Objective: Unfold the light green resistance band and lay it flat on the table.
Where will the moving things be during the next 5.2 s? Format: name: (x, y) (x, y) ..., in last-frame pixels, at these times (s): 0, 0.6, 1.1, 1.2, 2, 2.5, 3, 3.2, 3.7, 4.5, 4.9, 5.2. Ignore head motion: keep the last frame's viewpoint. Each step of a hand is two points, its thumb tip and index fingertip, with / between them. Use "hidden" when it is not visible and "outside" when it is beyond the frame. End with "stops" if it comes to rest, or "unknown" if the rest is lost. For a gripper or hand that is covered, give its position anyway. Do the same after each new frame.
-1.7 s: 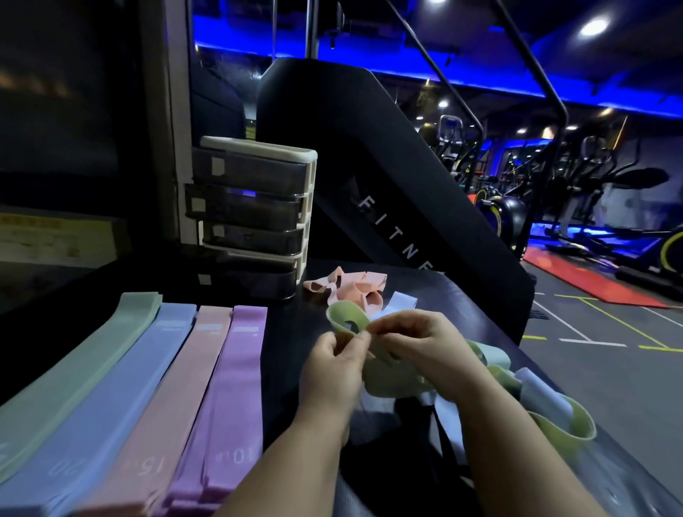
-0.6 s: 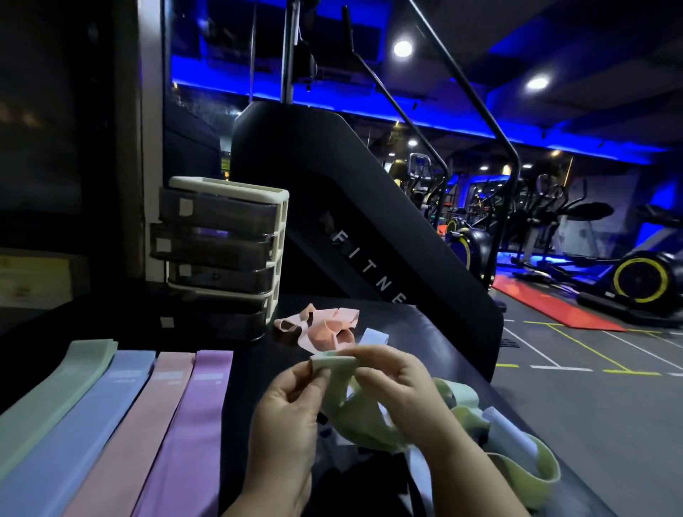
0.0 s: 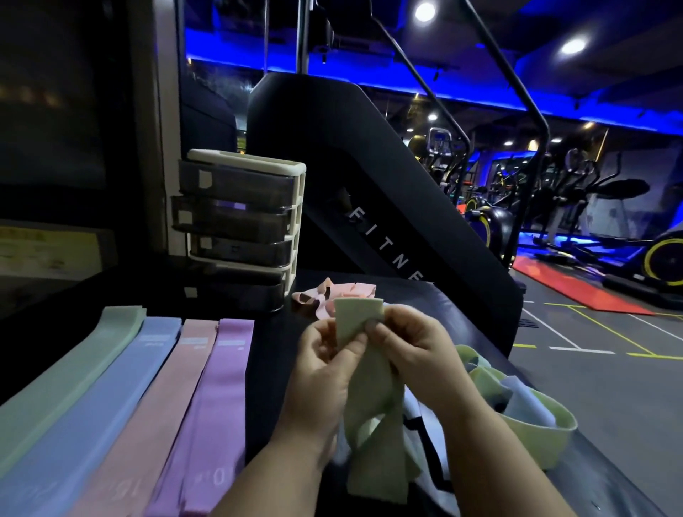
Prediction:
light green resistance band: (372, 400) (380, 381) (360, 365) (359, 364) (394, 343) (428, 350) (451, 345) (455, 353) (462, 352) (457, 341) (468, 347) (448, 365)
left hand: (368, 337)/(354, 321) (365, 340)/(381, 339) (344, 329)/(339, 309) (342, 332)/(340, 303) (397, 362)/(400, 339) (412, 396)/(407, 375) (411, 373)/(383, 405) (416, 392)/(392, 413) (387, 428)/(401, 401) (342, 365)/(341, 359) (389, 402)/(384, 346) (357, 400)/(358, 361)
right hand: (366, 327)/(356, 325) (389, 303)/(376, 307) (362, 321)/(370, 311) (361, 316)/(365, 310) (401, 296)/(382, 302) (449, 284)/(439, 288) (488, 293)/(481, 292) (489, 298)/(486, 298) (508, 306)/(503, 310) (512, 303)/(512, 310) (530, 307)/(522, 312) (496, 316)/(492, 313)

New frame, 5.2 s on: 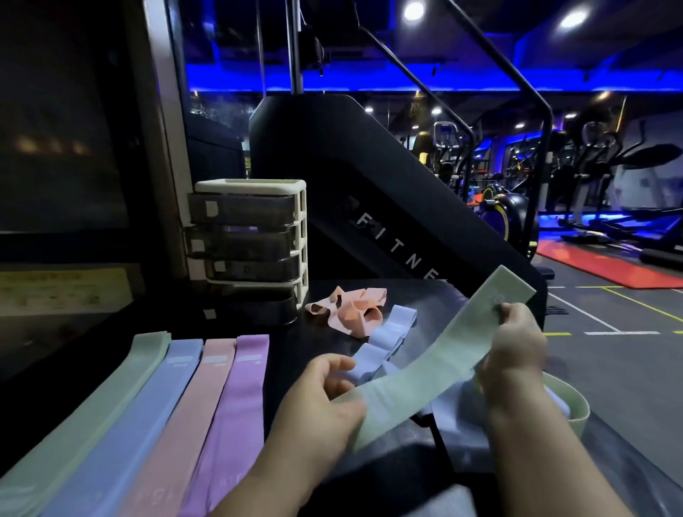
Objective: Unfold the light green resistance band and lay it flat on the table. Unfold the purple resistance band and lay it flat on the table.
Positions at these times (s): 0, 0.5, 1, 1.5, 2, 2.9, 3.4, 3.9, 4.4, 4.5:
light green resistance band: (440, 362) (340, 382) (159, 390) (70, 402) (51, 413) (71, 426) (68, 427) (63, 425) stops
left hand: (360, 403)/(359, 365) (275, 457)/(282, 459) (92, 465)/(107, 475) outside outside outside (1, 462)/(32, 414) (31, 432)/(35, 409) (226, 463)/(218, 447) (232, 468)/(225, 451)
right hand: (496, 309)/(491, 307) (402, 300)/(392, 303) (246, 300)/(241, 312) (182, 321)/(175, 322) (157, 344)/(158, 346) (161, 351)/(174, 355) (157, 353)/(172, 354) (179, 309)/(188, 323) (276, 375)/(276, 382) (274, 368)/(269, 371)

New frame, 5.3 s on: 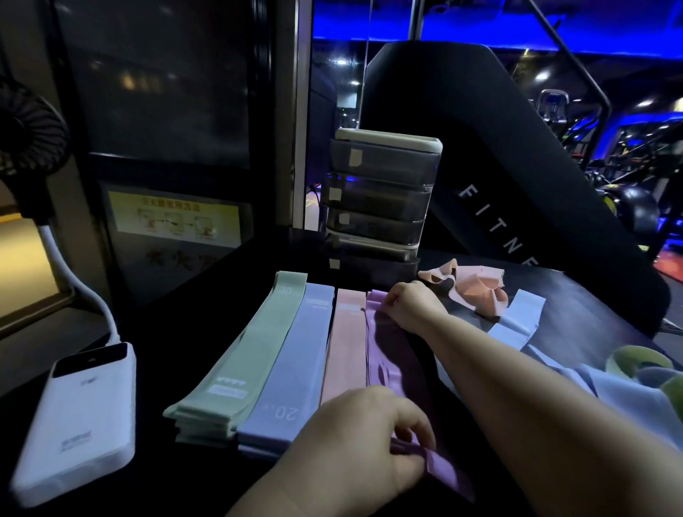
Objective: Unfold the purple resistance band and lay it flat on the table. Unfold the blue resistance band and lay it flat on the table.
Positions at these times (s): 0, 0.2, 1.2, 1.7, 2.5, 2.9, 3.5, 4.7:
purple resistance band: (393, 368) (395, 368) (388, 368) (390, 372) (377, 365) stops
blue resistance band: (624, 397) (624, 397) (624, 397) (624, 397) (624, 397) (663, 443) (603, 375) (571, 335)
left hand: (436, 449)/(446, 423) (438, 448)/(440, 429) (374, 410)/(378, 415) (368, 432)/(386, 431) (542, 413)/(520, 410) (652, 408)/(604, 370) (560, 354)/(556, 351) (523, 322)/(514, 304)
right hand: (388, 302)/(383, 305) (398, 301)/(391, 307) (400, 297)/(388, 300) (387, 296)/(392, 296) (550, 336)/(552, 330) (654, 375)/(680, 375) (614, 322)/(623, 339) (608, 325)/(602, 332)

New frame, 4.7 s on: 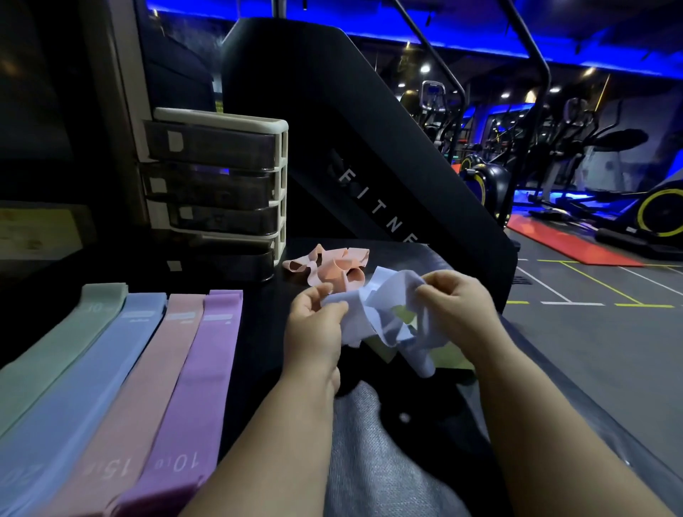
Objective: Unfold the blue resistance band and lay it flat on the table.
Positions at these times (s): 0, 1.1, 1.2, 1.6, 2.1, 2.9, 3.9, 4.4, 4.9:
blue resistance band: (384, 307) (417, 293) (411, 301) (384, 322) (390, 318) (396, 321) (412, 301) (406, 297) (446, 269)
left hand: (341, 302)/(333, 284) (418, 332)/(406, 303) (400, 333)/(406, 320) (361, 282)/(368, 281) (383, 292)/(395, 281) (387, 288)/(379, 278) (406, 293)/(406, 289) (408, 295)/(401, 280) (404, 308)/(395, 303)
right hand: (418, 291)/(413, 299) (437, 258)/(410, 271) (438, 261)/(417, 267) (414, 303)/(441, 315) (391, 294)/(386, 276) (393, 279)/(390, 270) (407, 259)/(415, 261) (426, 261)/(422, 265) (499, 224)/(505, 237)

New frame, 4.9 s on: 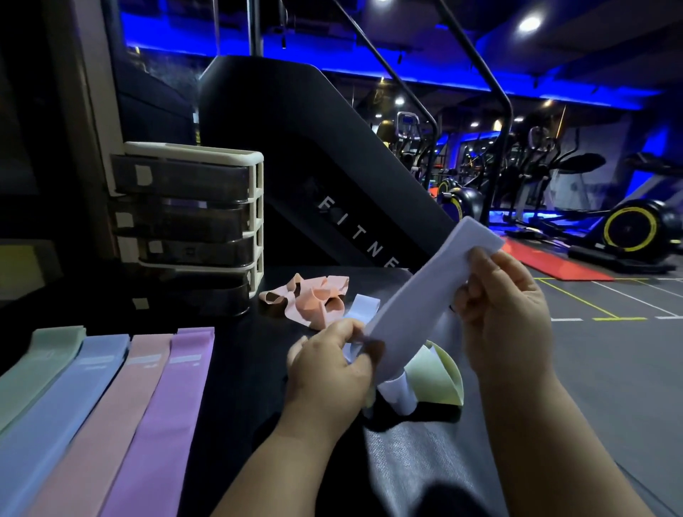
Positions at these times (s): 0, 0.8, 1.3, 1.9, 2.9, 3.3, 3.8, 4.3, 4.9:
blue resistance band: (419, 301) (426, 326) (434, 333) (420, 318) (393, 334) (391, 325) (378, 340) (222, 363) (17, 429)
left hand: (380, 344)/(371, 337) (365, 366)/(361, 368) (335, 376)/(338, 360) (326, 333)/(330, 331) (317, 326)/(312, 327) (283, 336)/(293, 328) (282, 369)/(283, 350) (67, 461)/(57, 473) outside
right hand: (469, 254)/(475, 268) (488, 279)/(494, 283) (515, 285)/(517, 290) (510, 292)/(514, 298) (495, 302)/(492, 289) (482, 298)/(489, 291) (463, 301)/(470, 297) (322, 280)/(325, 277) (148, 301)/(141, 301)

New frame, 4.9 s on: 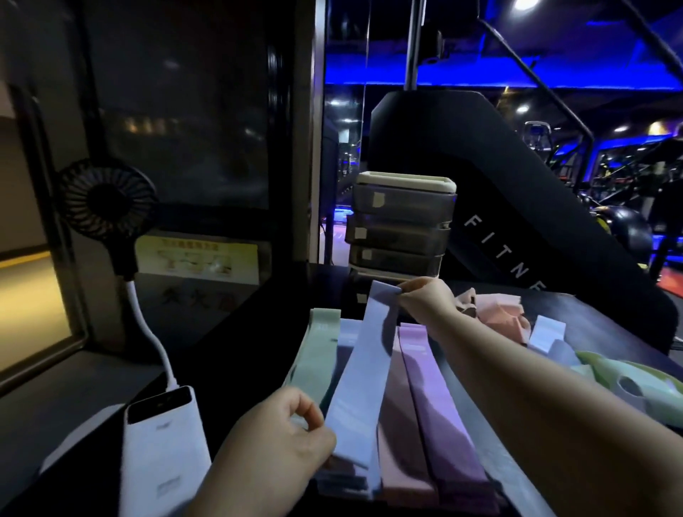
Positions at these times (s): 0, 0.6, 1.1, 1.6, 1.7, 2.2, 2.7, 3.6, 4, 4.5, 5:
blue resistance band: (366, 373) (352, 392) (354, 395) (352, 398) (351, 395) (355, 383) stops
light green resistance band: (624, 382) (624, 382) (624, 382) (624, 382) (624, 382) (624, 382) (624, 382) (603, 369) (592, 367) (577, 370) (571, 365)
blue resistance band: (640, 392) (640, 392) (640, 392) (640, 392) (640, 392) (640, 392) (640, 392) (640, 392) (640, 392) (622, 393) (660, 378)
left hand: (332, 423)/(319, 423) (338, 431)/(315, 425) (342, 437)/(322, 431) (338, 441)/(315, 437) (337, 440)/(314, 440) (419, 410)/(392, 396) (601, 411)/(576, 389) (564, 367)/(555, 352) (551, 340)/(543, 336) (540, 353)/(529, 344) (530, 344)/(524, 342)
right hand: (395, 298)/(390, 297) (368, 319)/(363, 316) (367, 327)/(366, 321) (359, 324)/(369, 318) (361, 318)/(372, 318) (459, 323)/(469, 335) (617, 341)/(628, 356) (613, 370)/(625, 350) (621, 354)/(622, 342) (613, 424)/(605, 384) (652, 354)/(656, 360)

